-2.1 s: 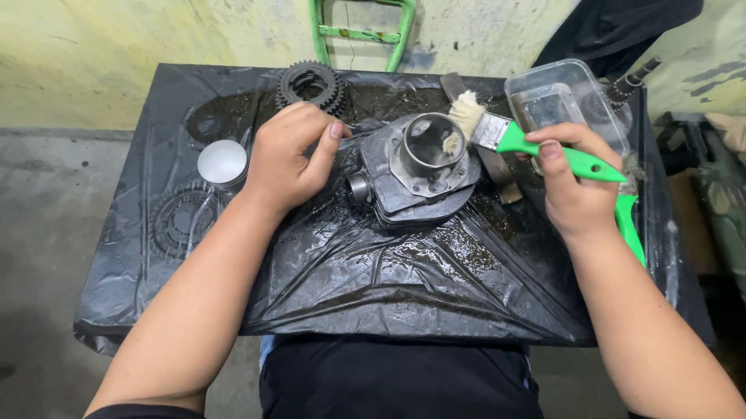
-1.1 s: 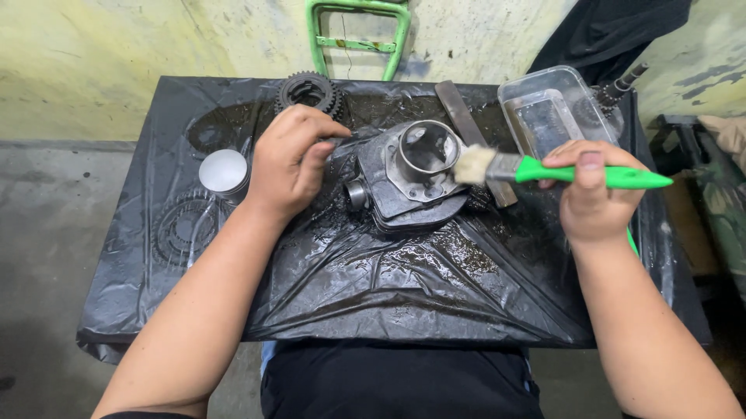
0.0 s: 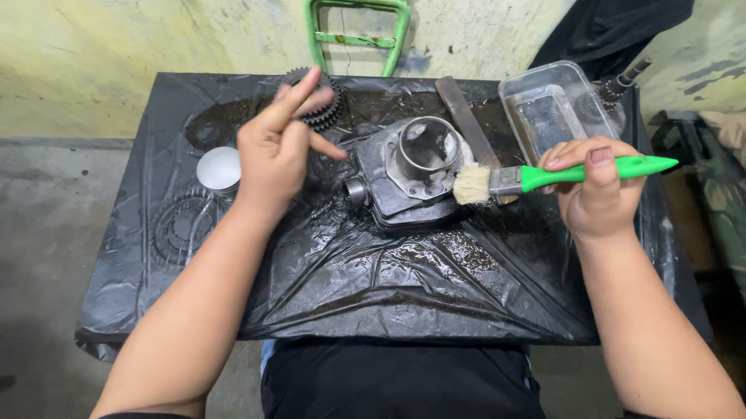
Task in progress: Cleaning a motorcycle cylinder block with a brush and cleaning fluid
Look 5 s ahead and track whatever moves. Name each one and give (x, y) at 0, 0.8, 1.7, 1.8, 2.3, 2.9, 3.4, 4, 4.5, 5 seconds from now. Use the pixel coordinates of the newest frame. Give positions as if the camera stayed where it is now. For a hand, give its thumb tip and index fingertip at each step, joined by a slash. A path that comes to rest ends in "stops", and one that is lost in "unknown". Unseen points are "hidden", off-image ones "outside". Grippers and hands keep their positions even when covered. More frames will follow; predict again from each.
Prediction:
green-handled paintbrush: (562, 175) (504, 223) (537, 193) (555, 187) (513, 205) (476, 221) (495, 217) (537, 192) (537, 188) (471, 227)
left hand: (301, 122)/(314, 65) (317, 120)/(337, 112) (312, 119)/(339, 116) (315, 120)/(342, 117) (314, 120)/(342, 116) (314, 121)/(344, 117) (320, 126)/(347, 124) (322, 126)/(347, 125) (321, 123)/(346, 120) (316, 125)/(343, 122)
right hand: (595, 153)/(556, 169) (510, 230)/(487, 214) (552, 171)/(526, 187) (579, 159)/(545, 178) (525, 194)/(499, 202) (481, 218)/(469, 220) (501, 212)/(484, 211) (557, 167)/(529, 184) (550, 161)/(528, 181) (473, 229)/(463, 228)

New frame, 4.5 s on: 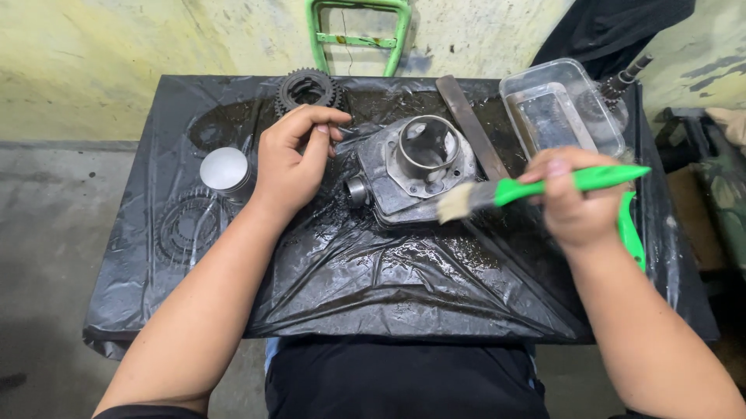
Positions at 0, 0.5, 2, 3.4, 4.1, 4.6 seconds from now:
green-handled paintbrush: (537, 187) (471, 227) (484, 216) (511, 207) (503, 206) (541, 199)
right hand: (550, 160)/(528, 180) (473, 229)/(463, 228) (488, 211)/(478, 216) (516, 209)/(497, 204) (507, 190)/(493, 203) (558, 173)/(536, 195)

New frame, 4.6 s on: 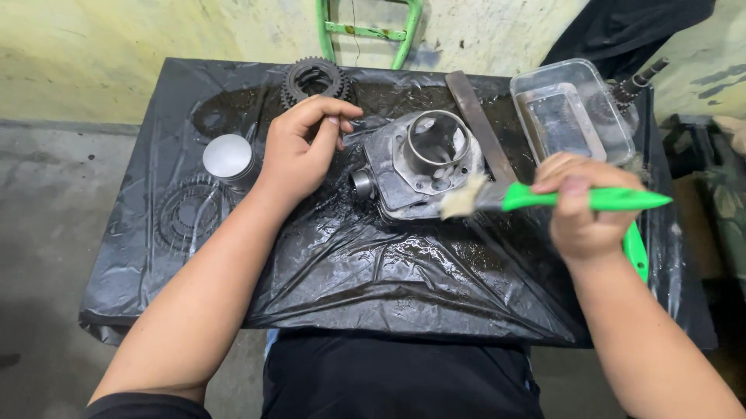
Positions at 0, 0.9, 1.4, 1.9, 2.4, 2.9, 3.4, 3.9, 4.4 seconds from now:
green-handled paintbrush: (550, 199) (512, 210) (578, 173) (521, 205) (515, 208) (556, 198) (545, 199) (547, 201) (552, 193)
right hand: (570, 174)/(545, 195) (522, 202)/(504, 206) (607, 145)/(574, 167) (535, 191)/(509, 199) (522, 204)/(505, 200) (581, 174)/(548, 189) (565, 178)/(533, 192) (568, 174)/(536, 194) (575, 170)/(553, 193)

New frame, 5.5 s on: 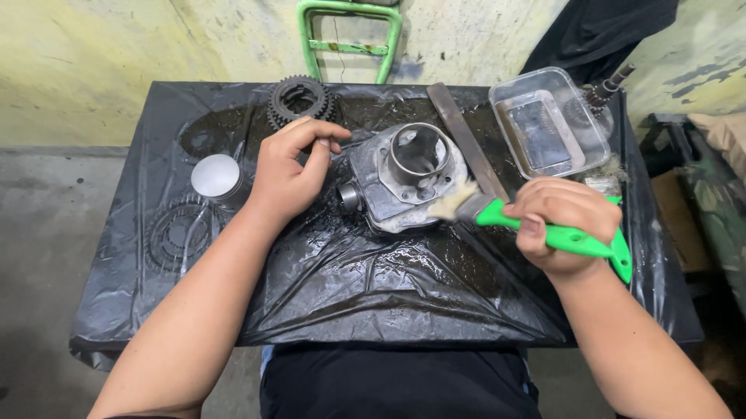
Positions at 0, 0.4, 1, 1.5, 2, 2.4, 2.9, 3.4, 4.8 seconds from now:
green-handled paintbrush: (516, 221) (573, 171) (552, 183) (544, 169) (525, 213) (523, 207) (434, 195) (366, 156) (388, 90)
left hand: (321, 140)/(346, 139) (322, 141)/(347, 140) (320, 141)/(346, 140) (322, 141)/(347, 140) (312, 136)/(345, 133) (305, 127)/(302, 73) (309, 127)/(326, 105) (294, 120)/(303, 93) (312, 128)/(330, 118)
right hand: (527, 210)/(513, 220) (614, 134)/(579, 165) (579, 157)/(547, 176) (567, 148)/(539, 161) (543, 200)/(515, 209) (522, 195)/(509, 204) (423, 174)/(437, 196) (340, 136)/(374, 151) (359, 56)/(410, 89)

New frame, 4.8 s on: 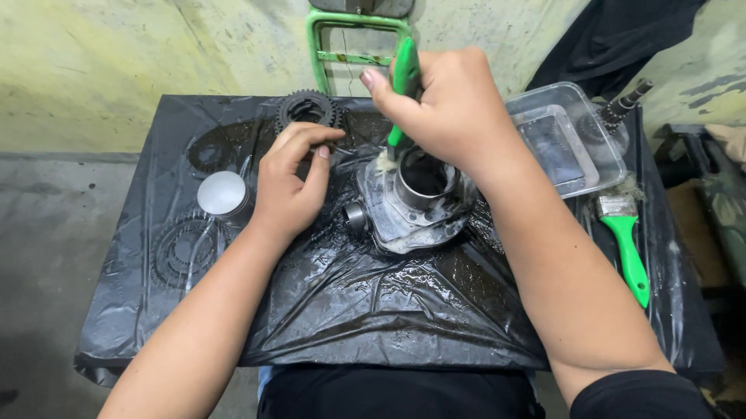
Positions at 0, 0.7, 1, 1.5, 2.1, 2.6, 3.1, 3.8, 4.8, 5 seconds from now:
green-handled paintbrush: (400, 111) (387, 109) (456, 86) (465, 82) (395, 133) (414, 98) (398, 109) (425, 99) (451, 80) (446, 83)
right hand: (370, 76)/(422, 110) (370, 95)/(398, 116) (439, 55)/(479, 89) (443, 36)/(514, 87) (372, 96)/(421, 128) (386, 66)/(433, 101) (369, 86)/(416, 117) (405, 54)/(439, 104) (436, 26)/(483, 77) (429, 34)/(481, 79)

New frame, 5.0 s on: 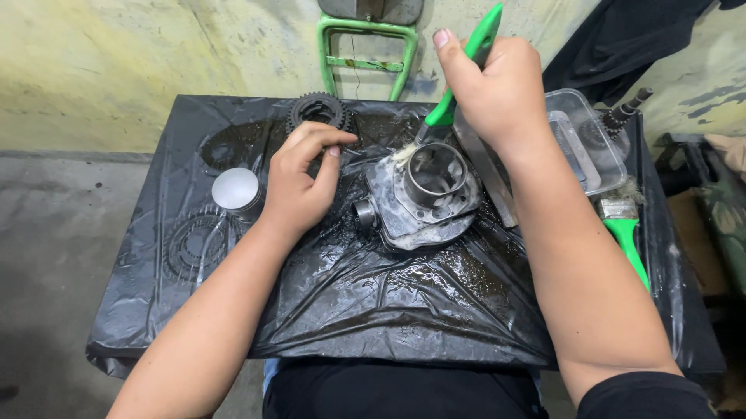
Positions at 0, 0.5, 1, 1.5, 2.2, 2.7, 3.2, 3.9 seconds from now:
green-handled paintbrush: (456, 86) (457, 88) (456, 89) (460, 87) (452, 91) (429, 106) (441, 100) (482, 80)
right hand: (440, 39)/(490, 83) (439, 38)/(492, 84) (439, 40)/(489, 83) (440, 40)/(490, 81) (430, 56)/(475, 90) (412, 55)/(443, 110) (418, 56)/(475, 100) (457, 48)/(478, 89)

